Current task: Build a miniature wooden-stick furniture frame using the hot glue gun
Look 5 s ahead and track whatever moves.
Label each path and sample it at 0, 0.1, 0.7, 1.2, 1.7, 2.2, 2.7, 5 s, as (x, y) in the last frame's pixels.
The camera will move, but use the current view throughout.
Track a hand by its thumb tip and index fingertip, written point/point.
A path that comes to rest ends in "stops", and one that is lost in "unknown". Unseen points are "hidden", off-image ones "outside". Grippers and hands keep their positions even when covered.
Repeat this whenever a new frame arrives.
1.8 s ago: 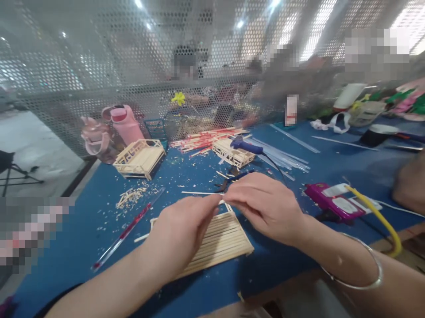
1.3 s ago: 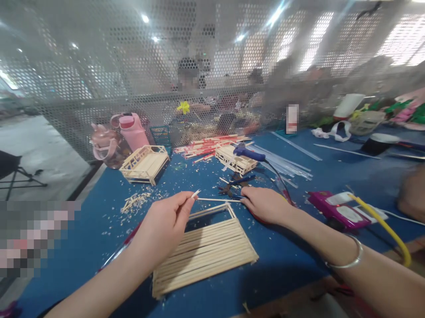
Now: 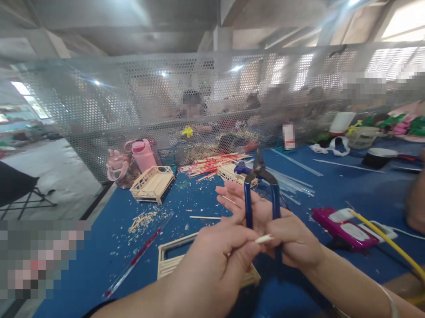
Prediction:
slatted wooden-stick frame with open rails: (183, 256) (183, 256) (183, 256) (183, 256) (183, 256) (183, 256) (183, 256) (207, 246)
thin wooden stick: (263, 239) (241, 213) (220, 208) (221, 210) (221, 210) (226, 209) (179, 209) (204, 246)
blue-handled cutting pliers: (261, 185) (266, 184) (239, 212) (240, 213) (239, 212) (242, 214) (258, 208) (244, 208)
left hand: (253, 233)/(265, 262) (241, 219)/(253, 235) (221, 210)/(229, 223) (223, 213)/(229, 230) (222, 213)/(226, 235) (225, 211)/(225, 236) (179, 216)/(179, 233) unknown
right hand: (260, 243)/(222, 186) (258, 237)/(222, 185) (249, 233)/(225, 192) (254, 232)/(228, 195) (246, 226)/(228, 203) (246, 241)/(244, 242) (269, 233)/(252, 217) (243, 229)/(239, 238)

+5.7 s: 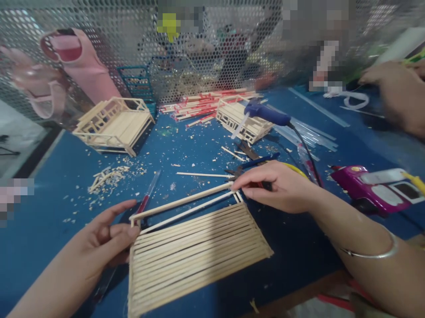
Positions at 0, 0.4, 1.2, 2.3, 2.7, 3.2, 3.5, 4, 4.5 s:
slatted wooden-stick frame with open rails: (196, 247) (196, 247) (184, 233) (194, 296) (196, 293) (193, 308) (222, 291) (193, 309) (193, 292)
thin wooden stick: (187, 212) (189, 217) (182, 206) (173, 221) (178, 219) (172, 223) (215, 216) hidden (63, 227)
long clear and red plastic wrapper: (141, 207) (141, 207) (141, 207) (141, 207) (141, 207) (141, 207) (141, 207) (128, 215) (113, 223)
left hand: (143, 218)/(137, 202) (143, 223)/(136, 202) (118, 224)/(102, 189) (98, 266)/(60, 221) (101, 271)/(62, 221) (92, 277)/(44, 266) (202, 242)/(206, 218) unknown
right hand: (245, 189)/(233, 193) (246, 193)/(238, 202) (233, 197)/(231, 196) (242, 199)/(224, 195) (238, 207)/(225, 196) (242, 203)/(226, 203) (243, 211)/(229, 211) (243, 211)/(223, 198) (246, 209)/(242, 213)

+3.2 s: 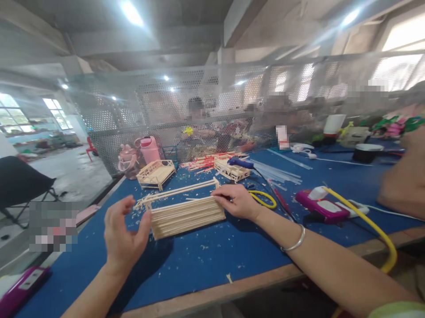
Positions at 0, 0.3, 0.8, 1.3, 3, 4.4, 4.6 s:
slatted wooden-stick frame with open rails: (186, 213) (197, 209) (187, 216) (192, 215) (190, 210) (191, 213) (192, 213)
thin wooden stick: (183, 204) (202, 200) (149, 195) (132, 213) (147, 202) (149, 209) (150, 218)
blue hot glue gun: (241, 163) (241, 163) (241, 163) (241, 163) (241, 163) (279, 223) (269, 221)
long clear and red plastic wrapper: (167, 213) (167, 213) (159, 215) (151, 218) (264, 268) hidden hidden
left hand: (153, 211)/(144, 201) (194, 207)/(198, 202) (149, 206)/(155, 206) (126, 223)/(123, 232) (159, 210)/(159, 217) (158, 213)/(163, 216) (159, 217)/(163, 222)
right hand: (215, 196)/(210, 200) (215, 200)/(211, 203) (217, 201)/(207, 196) (219, 201)/(219, 206) (232, 190)/(235, 187) (274, 235)/(258, 211) (266, 232)/(255, 215)

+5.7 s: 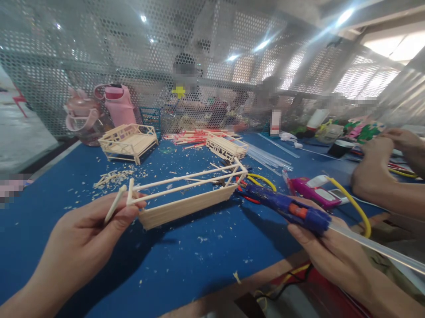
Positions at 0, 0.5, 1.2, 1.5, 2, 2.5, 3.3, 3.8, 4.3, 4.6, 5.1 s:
slatted wooden-stick frame with open rails: (187, 199) (187, 199) (183, 199) (176, 207) (177, 210) (177, 210) (192, 195) (186, 197) (184, 197) (183, 198) (179, 202)
thin wooden stick: (116, 204) (116, 205) (101, 197) (106, 220) (200, 281) (62, 250) (116, 167) (119, 168) stops
blue hot glue gun: (291, 209) (289, 210) (233, 206) (202, 199) (203, 195) (212, 201) (220, 221) (200, 213) (203, 216) (200, 217) (207, 206)
left hand: (139, 207)/(145, 205) (137, 207)/(145, 203) (136, 206)/(124, 211) (133, 217)/(114, 245) (201, 268)/outside (124, 234)/(132, 222) (141, 174)/(136, 199) (143, 178)/(142, 202) stops
right hand: (287, 220)/(274, 201) (288, 217)/(276, 201) (244, 227)/(237, 207) (224, 223)/(212, 200) (222, 221)/(208, 195) (220, 221)/(211, 199) (200, 258)/(229, 283) (182, 237)/(212, 270) (183, 244)/(207, 272) (180, 245)/(214, 276) (188, 232)/(222, 261)

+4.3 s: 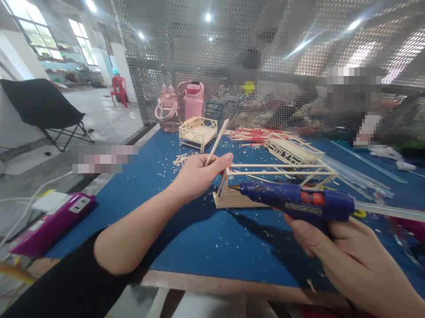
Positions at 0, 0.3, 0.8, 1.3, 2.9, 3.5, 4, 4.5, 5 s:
slatted wooden-stick frame with open rails: (269, 181) (269, 181) (267, 184) (266, 184) (262, 176) (262, 176) (262, 176) (262, 176) (254, 167)
thin wooden stick: (216, 144) (217, 144) (217, 144) (218, 144) hidden (299, 171) (303, 183) (299, 190) (249, 187)
blue hot glue gun: (300, 202) (297, 202) (301, 194) (296, 192) (325, 166) (321, 158) (318, 157) (319, 166) (400, 148)
right hand: (292, 217)/(300, 253) (293, 217)/(309, 259) (290, 210)/(311, 251) (287, 209)/(311, 251) (304, 188)/(294, 194) (325, 179)/(331, 154) (325, 180)/(323, 155) (324, 179)/(321, 157) (383, 172)/(345, 169)

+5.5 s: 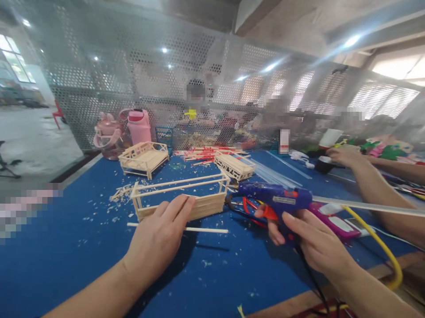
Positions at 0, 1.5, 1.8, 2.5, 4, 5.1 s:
slatted wooden-stick frame with open rails: (186, 200) (185, 201) (184, 202) (184, 201) (178, 206) (163, 216)
thin wooden stick: (186, 229) (189, 230) (189, 230) (189, 229) (129, 189) (130, 189)
blue hot glue gun: (278, 199) (269, 205) (271, 206) (277, 203) (214, 215) (186, 211)
left hand: (173, 215)/(193, 199) (178, 218)/(193, 202) (178, 218)/(193, 201) (177, 218)/(193, 201) (149, 182)/(151, 201) (149, 183)/(153, 202)
right hand: (280, 212)/(268, 228) (270, 219)/(277, 237) (271, 222)/(286, 245) (275, 218)/(286, 235) (209, 233)/(220, 252) (179, 228)/(199, 253)

